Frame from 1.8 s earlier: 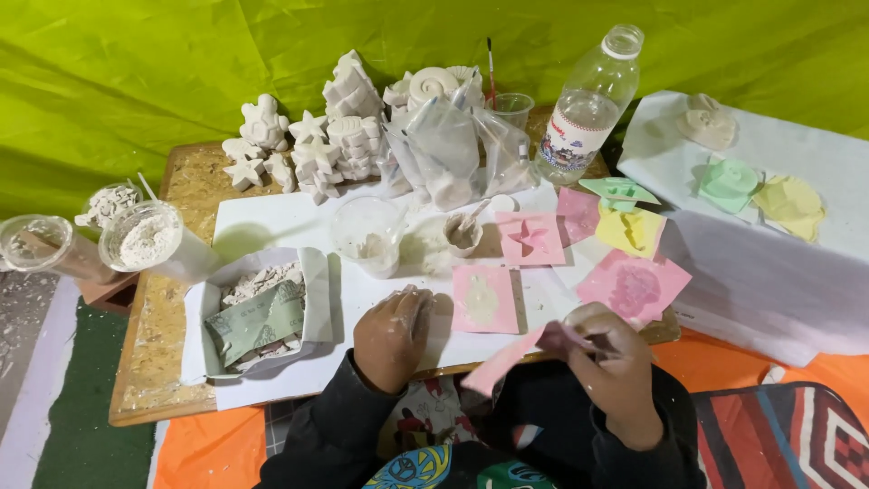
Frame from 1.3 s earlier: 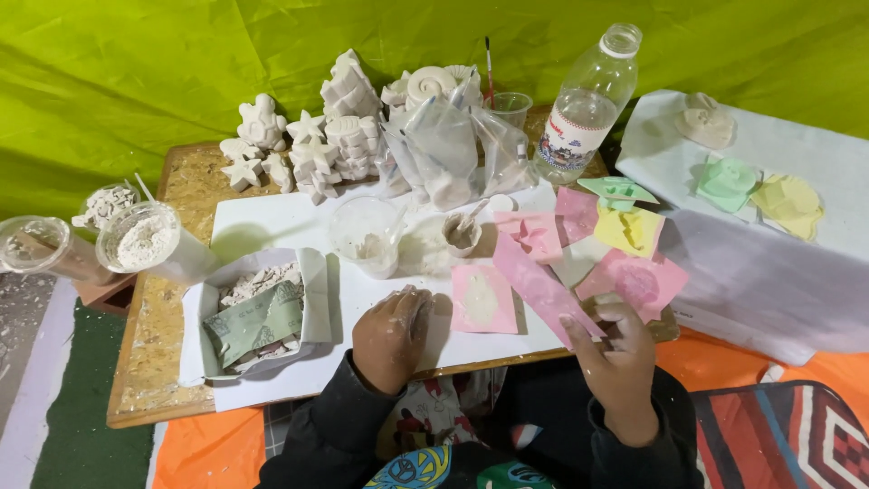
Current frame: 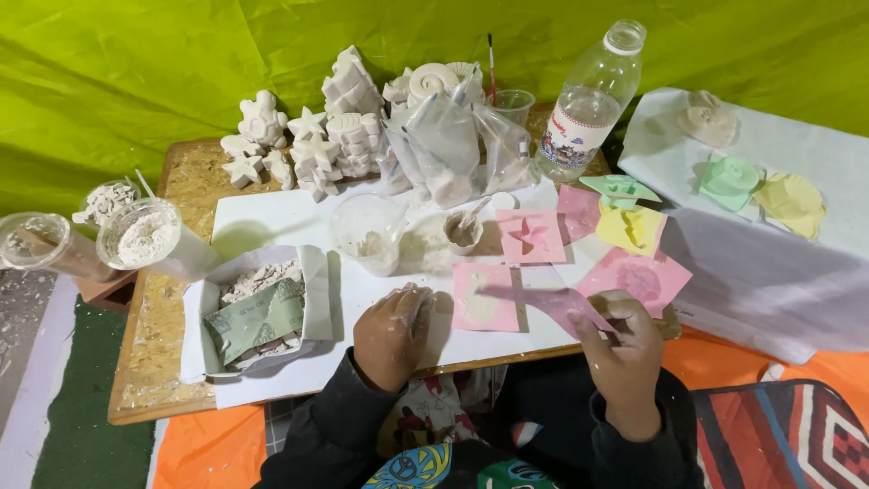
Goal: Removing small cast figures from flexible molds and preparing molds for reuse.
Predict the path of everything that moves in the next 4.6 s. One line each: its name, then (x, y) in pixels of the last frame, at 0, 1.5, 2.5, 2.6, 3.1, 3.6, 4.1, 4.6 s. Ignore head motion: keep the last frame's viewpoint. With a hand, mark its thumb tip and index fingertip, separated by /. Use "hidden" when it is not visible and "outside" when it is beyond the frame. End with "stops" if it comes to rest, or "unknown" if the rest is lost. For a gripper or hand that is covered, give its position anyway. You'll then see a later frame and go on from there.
pink paper sheet: (546, 302) (525, 311) (526, 310) (494, 359) (552, 276) (485, 371) (542, 290) (484, 370)
right hand: (575, 321)/(595, 315) (555, 342)/(578, 340) (553, 345)/(580, 350) (542, 372)/(563, 367) (570, 320)/(591, 314) (540, 375)/(551, 369) (561, 334)/(585, 329) (536, 377)/(552, 373)

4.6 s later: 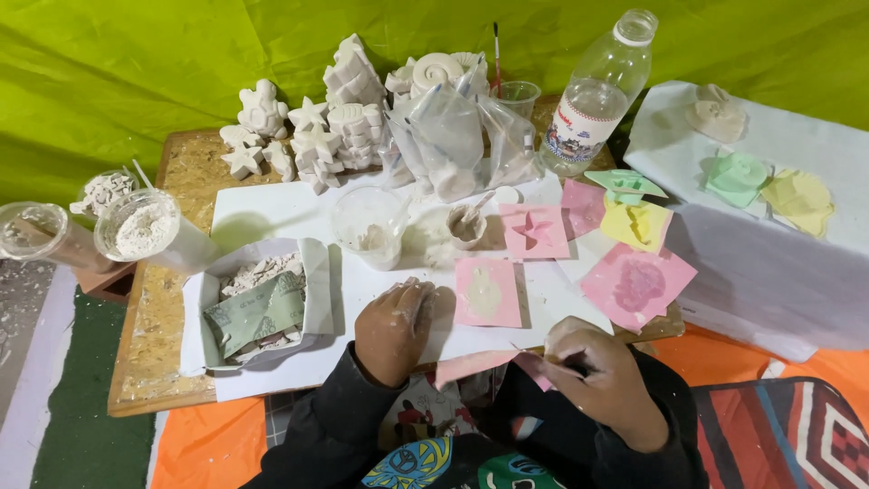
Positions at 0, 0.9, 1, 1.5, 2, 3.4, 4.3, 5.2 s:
pink paper sheet: (486, 363) (539, 287) (509, 360) (543, 290) (510, 343) (501, 347) (547, 276) (536, 328)
right hand: (539, 370)/(556, 366) (559, 328)/(580, 322) (537, 373)/(555, 369) (569, 319)/(590, 311) (545, 361)/(570, 357) (539, 358)/(559, 353) (566, 320)/(593, 316) (551, 334)/(570, 338)

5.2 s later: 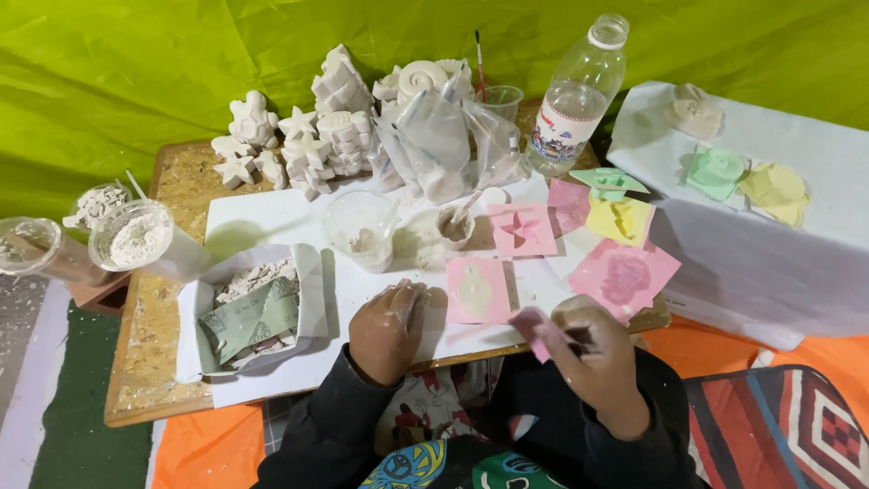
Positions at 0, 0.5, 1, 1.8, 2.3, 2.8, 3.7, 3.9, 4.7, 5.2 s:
pink paper sheet: (527, 326) (527, 289) (511, 329) (542, 276) (513, 312) (545, 293) (517, 318) (555, 268) (520, 332) (555, 267)
left hand: (420, 303)/(418, 288) (422, 301)/(418, 288) (420, 301)/(417, 286) (420, 303)/(418, 289) (420, 315)/(433, 294) (441, 323)/(449, 312) (445, 332)/(451, 315) (449, 316)/(446, 305) (442, 329)/(435, 276) (436, 326)/(435, 276)
right hand: (541, 332)/(560, 335) (549, 326)/(569, 321) (542, 336)/(560, 338) (564, 310)/(588, 308) (547, 337)/(568, 332) (570, 315)/(595, 302) (549, 337)/(571, 331) (571, 299)/(591, 312) (543, 343)/(563, 336) (574, 306)/(601, 302)

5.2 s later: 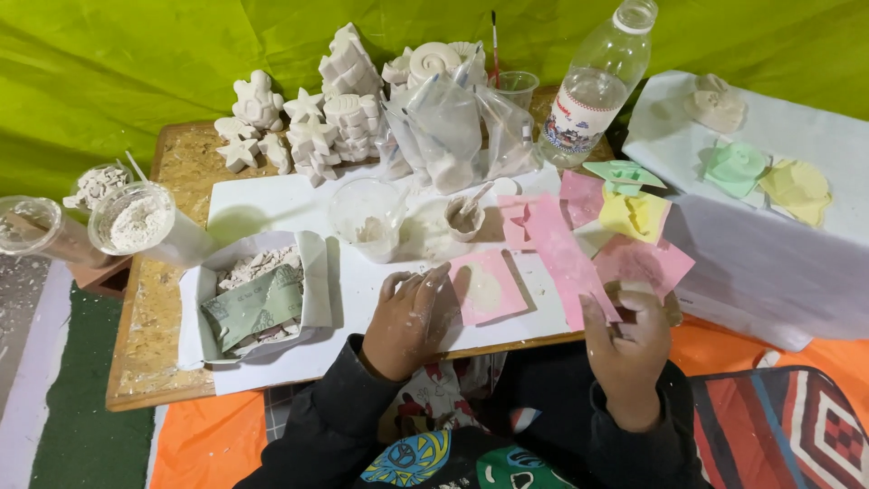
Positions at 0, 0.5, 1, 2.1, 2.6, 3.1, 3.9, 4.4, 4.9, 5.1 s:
pink paper sheet: (568, 261) (521, 338) (554, 263) (515, 312) (561, 272) (515, 318) (572, 254) (539, 267) (513, 310) (519, 269)
left hand: (443, 318)/(444, 267) (450, 318)/(449, 277) (451, 312)/(448, 275) (448, 314)/(447, 275) (451, 312)/(450, 280) (451, 317)/(451, 279) (451, 314)/(449, 278) (451, 316)/(445, 273) (452, 315)/(444, 280) (448, 307)/(445, 305)
right hand: (586, 301)/(615, 298) (543, 348)/(565, 342) (577, 297)/(603, 290) (556, 336)/(578, 330) (587, 293)/(617, 294) (555, 341)/(574, 326) (599, 291)/(626, 286) (557, 300)/(568, 306) (547, 331)/(572, 324) (540, 295)/(547, 306)

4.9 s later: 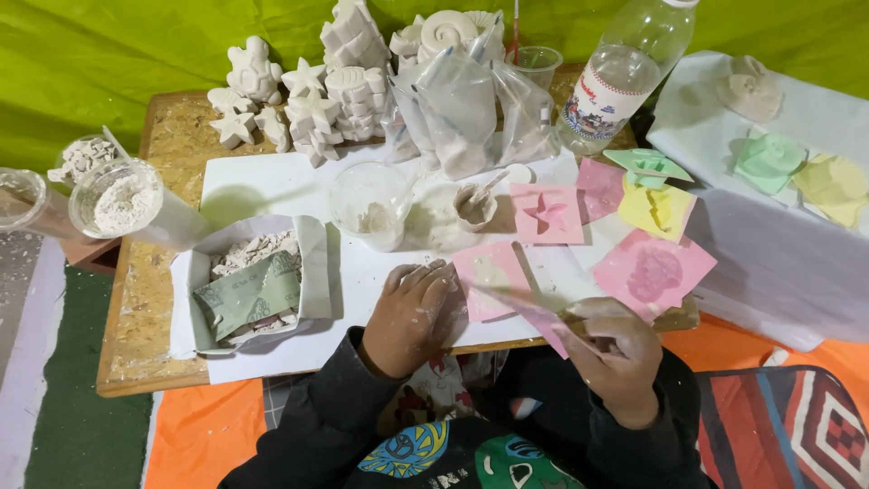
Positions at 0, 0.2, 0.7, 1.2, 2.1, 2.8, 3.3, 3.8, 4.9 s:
pink paper sheet: (527, 310) (535, 267) (495, 282) (481, 278) (586, 291) outside outside outside hidden
pink mold filled with plaster: (492, 280) (492, 280) hidden hidden (531, 284) outside outside outside hidden
small plaster-coated mixing cup: (475, 209) (475, 209) (475, 209) (475, 209) (475, 209) (475, 209) (475, 209) (475, 209) (489, 182)
small plastic stirring spoon: (485, 190) (485, 190) (485, 190) (485, 190) (485, 190) (485, 190) (485, 190) (485, 190) (506, 144)
left hand: (460, 311)/(452, 275) (456, 302)/(453, 300) (459, 309)/(446, 306) (462, 306)/(450, 304) (476, 331)/(489, 301) (462, 326)/(477, 292) (465, 325)/(481, 289) (445, 284)/(433, 262) (511, 203)/(491, 158)
right hand: (561, 333)/(589, 327) (556, 294)/(563, 307) (506, 314)/(500, 320) (511, 316)/(461, 264) (574, 290)/(540, 274) outside outside (813, 249)/(829, 228) (573, 90)/(661, 55)

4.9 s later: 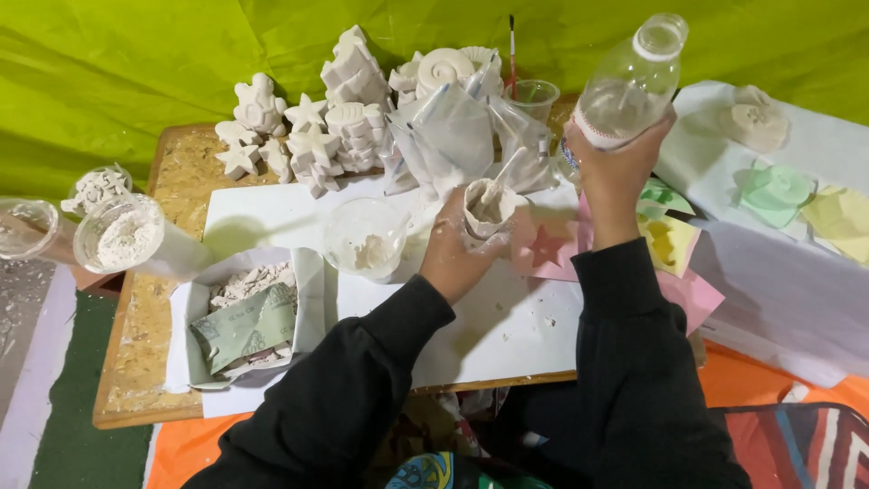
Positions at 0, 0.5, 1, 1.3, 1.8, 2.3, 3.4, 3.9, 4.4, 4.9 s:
clear plastic water bottle: (622, 98) (582, 134) (571, 137) (571, 134) (565, 136) (567, 137) (619, 100) stops
small plaster-coated mixing cup: (486, 213) (473, 208) (469, 215) (465, 211) (466, 211) (465, 210) (482, 232) stops
small plastic stirring spoon: (502, 177) (485, 167) (480, 177) (475, 171) (475, 171) (474, 172) (501, 203) (500, 206) (501, 209) (494, 224)
left hand: (509, 234)/(489, 189) (503, 227)/(473, 189) (501, 232)/(468, 195) (500, 230)/(467, 196) (496, 230)/(463, 195) (498, 228)/(463, 195) (505, 250)/(486, 212) (512, 252)/(490, 213) (516, 252)/(493, 218) (504, 256)/(487, 219)
right hand: (571, 121)/(657, 89) (554, 141)/(616, 104) (552, 139)/(594, 117) (543, 139)/(587, 118) (545, 136)/(587, 117) (536, 143)/(584, 118) (565, 133)/(659, 98) (602, 131)/(670, 104) (525, 204)/(515, 208) (504, 213)/(496, 225)

